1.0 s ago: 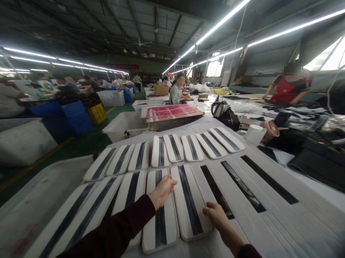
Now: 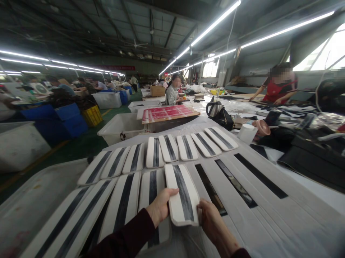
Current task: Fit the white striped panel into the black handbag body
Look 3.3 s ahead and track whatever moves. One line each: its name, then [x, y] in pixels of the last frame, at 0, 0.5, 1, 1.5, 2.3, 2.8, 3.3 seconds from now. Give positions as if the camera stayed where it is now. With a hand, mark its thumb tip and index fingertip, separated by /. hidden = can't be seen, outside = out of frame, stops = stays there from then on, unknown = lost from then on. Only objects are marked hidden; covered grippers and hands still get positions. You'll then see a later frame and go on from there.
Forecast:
white panel with dark stripe: [182, 193] [184, 191] [180, 183] [183, 183] [178, 184] [188, 198] [187, 184]
left hand: [180, 191]/[183, 190] [184, 191]/[187, 189] [177, 184]/[180, 182] [177, 181]/[180, 179] [174, 182]/[177, 180] [186, 201]/[180, 187] [184, 184]/[183, 177]
right hand: [198, 208]/[196, 206] [196, 193]/[189, 191] [199, 189]/[198, 185] [244, 185]/[236, 178] [223, 179]/[220, 181] [207, 200]/[198, 195] [217, 179]/[211, 188]

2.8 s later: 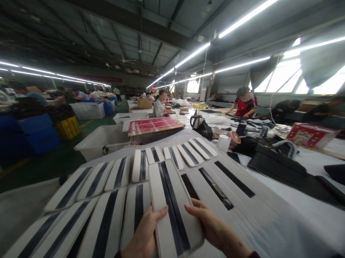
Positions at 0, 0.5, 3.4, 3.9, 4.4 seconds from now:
white panel with dark stripe: [174, 208] [173, 195] hidden hidden hidden
left hand: [171, 208]/[165, 198] [169, 192]/[169, 187] unknown
right hand: [188, 203]/[182, 202] [195, 184]/[192, 193] unknown

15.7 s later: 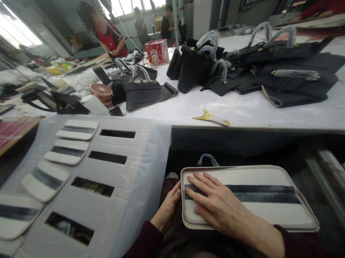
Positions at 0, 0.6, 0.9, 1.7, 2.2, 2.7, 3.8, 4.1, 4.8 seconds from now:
white panel with dark stripe: [245, 196] [249, 195] [248, 195] [251, 195] [255, 195] [257, 195] [258, 197] [256, 197] [251, 201]
black handbag body: [245, 201] [247, 201] [246, 200] [249, 200] [252, 200] [256, 200] [257, 202] [256, 201] [252, 207]
left hand: [181, 188]/[187, 178] [181, 188]/[187, 179] [182, 189]/[187, 179] [191, 198]/[191, 193] [185, 194]/[182, 209] [191, 195]/[186, 212] [192, 191]/[182, 193] [195, 189]/[182, 191] [182, 189]/[181, 198]
right hand: [194, 208]/[185, 191] [197, 205]/[185, 191] [197, 206]/[185, 190] [199, 206]/[188, 188] [198, 206]/[189, 189] [200, 206]/[190, 189] [199, 207]/[190, 188] [199, 203]/[190, 183] [200, 207]/[189, 181]

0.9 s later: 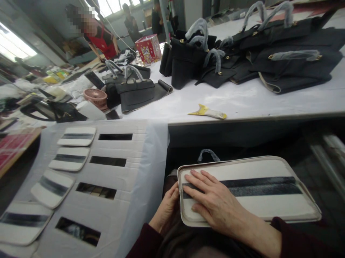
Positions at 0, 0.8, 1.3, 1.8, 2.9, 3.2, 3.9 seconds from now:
white panel with dark stripe: [245, 190] [248, 190] [252, 189] [255, 189] [256, 191] [255, 191] [248, 196]
black handbag body: [245, 195] [247, 195] [250, 194] [255, 194] [255, 196] [255, 195] [249, 202]
left hand: [180, 187]/[185, 177] [187, 197]/[188, 192] [182, 193]/[180, 208] [187, 194]/[183, 212] [188, 190]/[179, 192] [191, 187]/[179, 190] [178, 189]/[179, 197]
right hand: [194, 204]/[182, 190] [196, 204]/[184, 187] [195, 205]/[185, 188] [197, 205]/[186, 188] [196, 205]/[186, 186] [196, 202]/[186, 182] [198, 206]/[185, 180]

